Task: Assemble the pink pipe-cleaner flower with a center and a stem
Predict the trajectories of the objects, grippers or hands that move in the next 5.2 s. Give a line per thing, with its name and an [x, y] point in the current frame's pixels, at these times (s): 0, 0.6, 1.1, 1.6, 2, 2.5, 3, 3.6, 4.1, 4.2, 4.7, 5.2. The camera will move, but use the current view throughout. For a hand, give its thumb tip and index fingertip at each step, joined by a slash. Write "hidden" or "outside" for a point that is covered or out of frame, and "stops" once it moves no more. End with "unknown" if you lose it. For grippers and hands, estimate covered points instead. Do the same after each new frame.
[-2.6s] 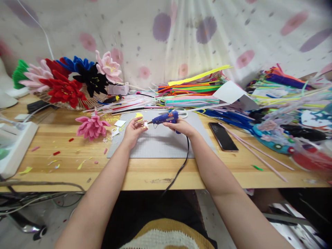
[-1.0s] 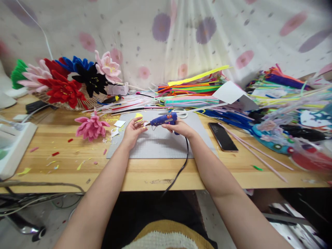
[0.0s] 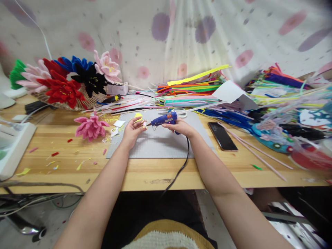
blue hot glue gun: [166, 119] [169, 116] [168, 116] [167, 117] [175, 112] [175, 116] stops
small metallic flower center: [144, 125] [145, 124] [144, 124] [145, 124] [142, 123] [142, 123] [140, 123] [142, 124] [143, 124] [143, 124] [155, 118] [155, 121]
left hand: [147, 128]/[141, 118] [146, 128]/[141, 118] [146, 126]/[141, 118] [146, 126]/[141, 119] [143, 124]/[138, 118] [142, 122]/[137, 119] [139, 123]/[137, 121] [140, 124]/[141, 123] [141, 124]/[140, 122] [141, 124]/[140, 122] [141, 125]/[142, 124] unknown
right hand: [162, 125]/[168, 127] [165, 122]/[168, 126] [164, 121]/[165, 129] [164, 122]/[166, 129] [171, 116]/[171, 122] [171, 123]/[175, 121] [159, 126]/[162, 124] [145, 124]/[142, 121] [144, 123]/[141, 121] [144, 123]/[142, 121] [155, 117]/[159, 113] [155, 121]/[161, 117]

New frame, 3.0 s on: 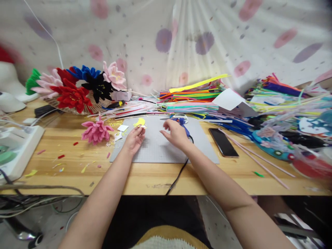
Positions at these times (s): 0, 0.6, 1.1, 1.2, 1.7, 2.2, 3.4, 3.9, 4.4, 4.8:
pink pipe-cleaner flower: [96, 131] [96, 131] [96, 131] [96, 131] [96, 131] hidden [124, 105] [144, 124] [148, 128] [150, 127]
small metallic flower center: [144, 128] [146, 129] [146, 129] [146, 129] [158, 123] [158, 126] [167, 122] [167, 120] [149, 128] [151, 127]
right hand: [162, 131]/[164, 129] [148, 129]/[145, 126] [147, 128]/[145, 126] [147, 128]/[145, 126] [158, 122]/[162, 119] [158, 126]/[163, 122] [167, 122]/[175, 119] [170, 119]/[177, 116] [150, 129]/[157, 120] [152, 127]/[157, 118]

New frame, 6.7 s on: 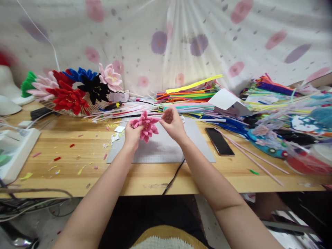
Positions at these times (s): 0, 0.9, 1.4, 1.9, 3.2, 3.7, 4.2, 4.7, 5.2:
pink pipe-cleaner flower: [145, 127] [138, 114] [128, 110] [131, 112] [132, 114] [139, 108] [142, 109] [141, 110] [144, 113]
small metallic flower center: [147, 126] [138, 114] [127, 111] [130, 112] [132, 114] hidden hidden hidden hidden
left hand: [146, 124]/[140, 122] [135, 111]/[132, 112] [112, 101]/[127, 105] [132, 112]/[122, 106] [133, 117]/[120, 106] [137, 109]/[129, 99] [141, 107]/[136, 99] [139, 108]/[134, 102] [142, 113]/[137, 105]
right hand: [158, 120]/[164, 114] [155, 120]/[157, 115] [131, 111]/[143, 106] [130, 114]/[141, 108] [132, 115]/[140, 106] [139, 107]/[145, 100] [142, 106]/[148, 101] [143, 110]/[147, 103] [145, 108]/[148, 106]

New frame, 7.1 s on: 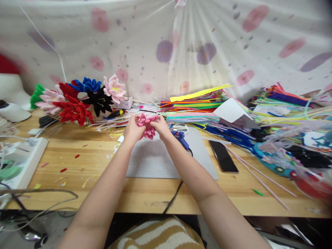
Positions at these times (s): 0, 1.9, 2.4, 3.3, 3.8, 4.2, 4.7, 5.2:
right hand: [150, 124]/[154, 118] [146, 126]/[153, 119] [146, 125]/[152, 117] [146, 126]/[152, 117] [146, 129]/[150, 117] stops

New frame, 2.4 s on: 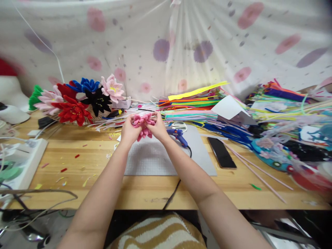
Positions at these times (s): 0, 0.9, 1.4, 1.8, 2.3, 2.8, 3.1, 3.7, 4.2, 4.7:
left hand: [144, 125]/[139, 118] [143, 123]/[135, 118] [142, 128]/[137, 117] [143, 126]/[136, 117] [143, 128]/[135, 117] [143, 127]/[134, 118] [143, 127]/[135, 117] [142, 123]/[132, 117] stops

